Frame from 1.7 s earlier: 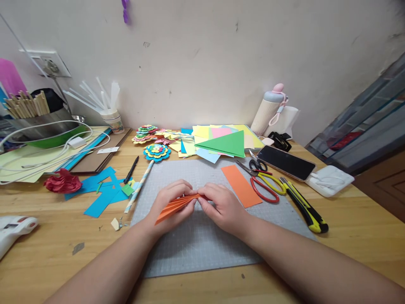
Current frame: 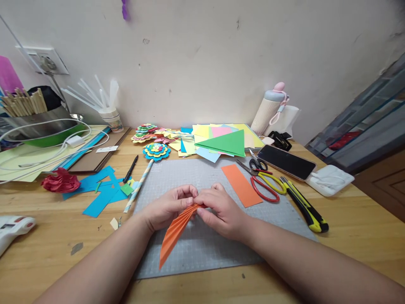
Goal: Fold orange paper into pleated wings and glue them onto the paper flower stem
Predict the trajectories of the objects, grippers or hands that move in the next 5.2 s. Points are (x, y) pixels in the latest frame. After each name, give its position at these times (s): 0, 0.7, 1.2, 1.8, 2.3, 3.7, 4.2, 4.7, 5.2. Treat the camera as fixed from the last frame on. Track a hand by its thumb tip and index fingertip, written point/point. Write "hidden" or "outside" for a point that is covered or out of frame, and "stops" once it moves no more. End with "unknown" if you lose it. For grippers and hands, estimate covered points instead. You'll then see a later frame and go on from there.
pleated orange paper wings: (184, 216) (184, 215) (184, 219) (189, 222) (197, 215) (187, 216) (188, 220) stops
left hand: (197, 201)/(197, 198) (195, 201)/(198, 197) (198, 203)/(197, 201) (199, 201)/(200, 204) (200, 194)/(200, 194) (193, 203)/(202, 192) (192, 207)/(204, 191) (195, 210)/(204, 193) (192, 208)/(203, 192)
right hand: (199, 210)/(195, 214) (200, 209)/(194, 215) (199, 212)/(196, 217) (200, 207)/(197, 218) (200, 201)/(196, 209) (202, 210)/(190, 210) stops

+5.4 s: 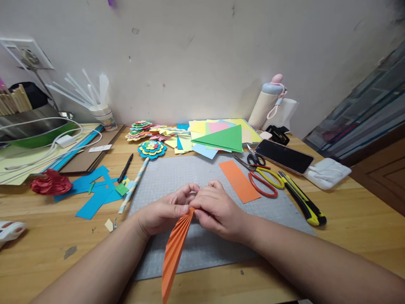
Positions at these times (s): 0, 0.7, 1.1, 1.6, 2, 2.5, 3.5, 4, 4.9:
pleated orange paper wings: (184, 223) (188, 231) (194, 230) (202, 224) (201, 225) (198, 215) (207, 214) (199, 208) (176, 174)
left hand: (189, 211)/(200, 193) (196, 217)/(219, 204) (198, 216)/(219, 196) (201, 209)/(217, 193) (200, 210)/(217, 198) (196, 201)/(188, 208) (201, 202)/(198, 215) (198, 196)/(199, 188) (178, 176)/(171, 167)
right hand: (196, 210)/(192, 216) (198, 215)/(192, 219) (198, 214)/(192, 219) (200, 209)/(193, 213) (199, 207)/(190, 210) (196, 203)/(200, 198) (195, 203)/(204, 201) (198, 195)/(201, 191) (215, 176)/(216, 166)

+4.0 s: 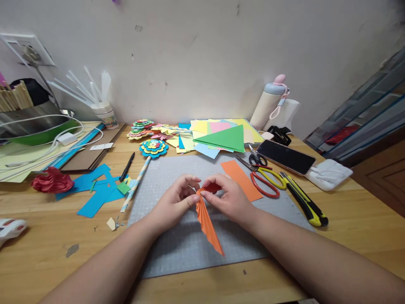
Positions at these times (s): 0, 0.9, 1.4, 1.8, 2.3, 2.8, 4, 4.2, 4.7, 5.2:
pleated orange paper wings: (202, 208) (178, 173) (197, 190) (194, 189) (205, 196) (200, 198) (201, 188) (200, 190) (193, 212) (202, 210)
left hand: (202, 195)/(202, 188) (180, 175)/(173, 166) (201, 198)/(199, 190) (199, 194)/(191, 190) (203, 196)/(207, 195) (196, 185)/(194, 185) (197, 188)/(195, 195) (198, 192)/(195, 197) (197, 198)/(197, 196) (201, 204)/(200, 207)
right hand: (201, 194)/(203, 190) (218, 176)/(219, 166) (207, 179)/(201, 187) (203, 183)/(202, 194) (204, 180)/(201, 192) (198, 191)/(192, 202) (200, 196)/(197, 204) (198, 199)/(194, 210) (201, 200)/(197, 207) (200, 199)/(200, 195)

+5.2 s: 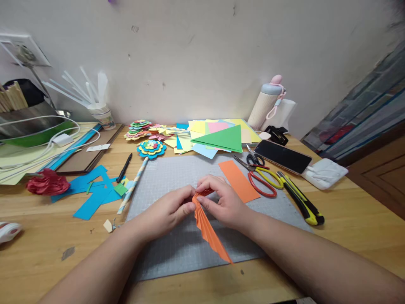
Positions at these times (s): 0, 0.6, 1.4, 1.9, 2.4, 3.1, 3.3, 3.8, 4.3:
pleated orange paper wings: (199, 211) (199, 218) (206, 222) (206, 217) (206, 216) (198, 186) (198, 179) (197, 192) (204, 184)
left hand: (198, 205)/(198, 208) (199, 212)/(193, 213) (205, 224)/(191, 218) (206, 216)/(199, 212) (205, 215)/(199, 211) (186, 187)/(184, 192) (183, 184)/(182, 197) (192, 183)/(190, 206) (198, 197)/(197, 195)
right hand: (197, 200)/(197, 196) (196, 203)/(200, 200) (195, 210)/(200, 205) (196, 204)/(207, 208) (205, 196)/(208, 208) (219, 172)/(220, 169) (196, 206)/(187, 188) (209, 215)/(195, 173) (211, 189)/(200, 173)

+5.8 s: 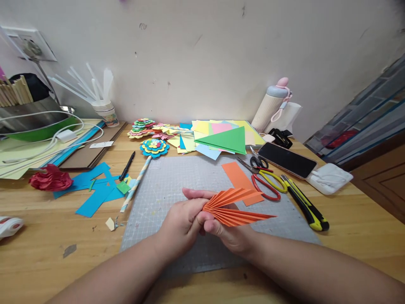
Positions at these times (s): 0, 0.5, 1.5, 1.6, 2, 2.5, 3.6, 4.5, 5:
pleated orange paper wings: (225, 209) (225, 211) (212, 188) (208, 185) (209, 183) (200, 176) (200, 187) (200, 194) (201, 194)
left hand: (212, 212)/(219, 215) (212, 217)/(214, 217) (199, 197)/(196, 214) (196, 192)/(191, 208) (198, 194)/(191, 208) (193, 188)/(190, 197) (203, 189)/(203, 193) (207, 200)/(204, 195) (209, 199)/(204, 195)
right hand: (206, 229)/(192, 194) (211, 239)/(191, 205) (234, 196)/(209, 168) (232, 181)/(211, 164) (226, 175)/(217, 170) (215, 184)/(204, 175) (201, 190)/(203, 192) (206, 191)/(208, 200) (208, 187)/(210, 198)

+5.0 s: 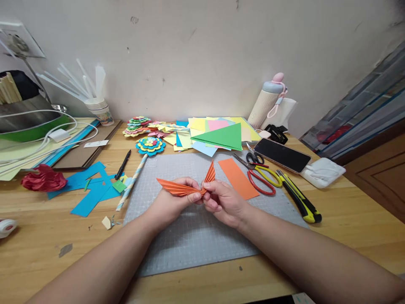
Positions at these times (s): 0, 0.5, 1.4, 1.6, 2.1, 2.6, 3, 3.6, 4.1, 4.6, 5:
pleated orange paper wings: (196, 191) (196, 182) (196, 180) (197, 183) (192, 181) (190, 181) (195, 178) stops
left hand: (203, 195)/(198, 191) (193, 182)/(190, 180) (191, 180)/(190, 181) (195, 184)/(194, 186) (197, 188)/(197, 187) (198, 190)/(197, 187) (178, 172)/(175, 166) (195, 193)/(200, 188) (196, 196)/(197, 202) (196, 194)/(199, 196) (194, 192)/(194, 186)
right hand: (202, 184)/(205, 194) (201, 181)/(200, 185) (201, 177)/(192, 193) (201, 178)/(193, 197) (198, 183)/(198, 198) (198, 184)/(200, 198) (204, 176)/(207, 192) (201, 181)/(203, 193) (200, 185)/(205, 196) (199, 183)/(205, 195) (202, 179)/(208, 192)

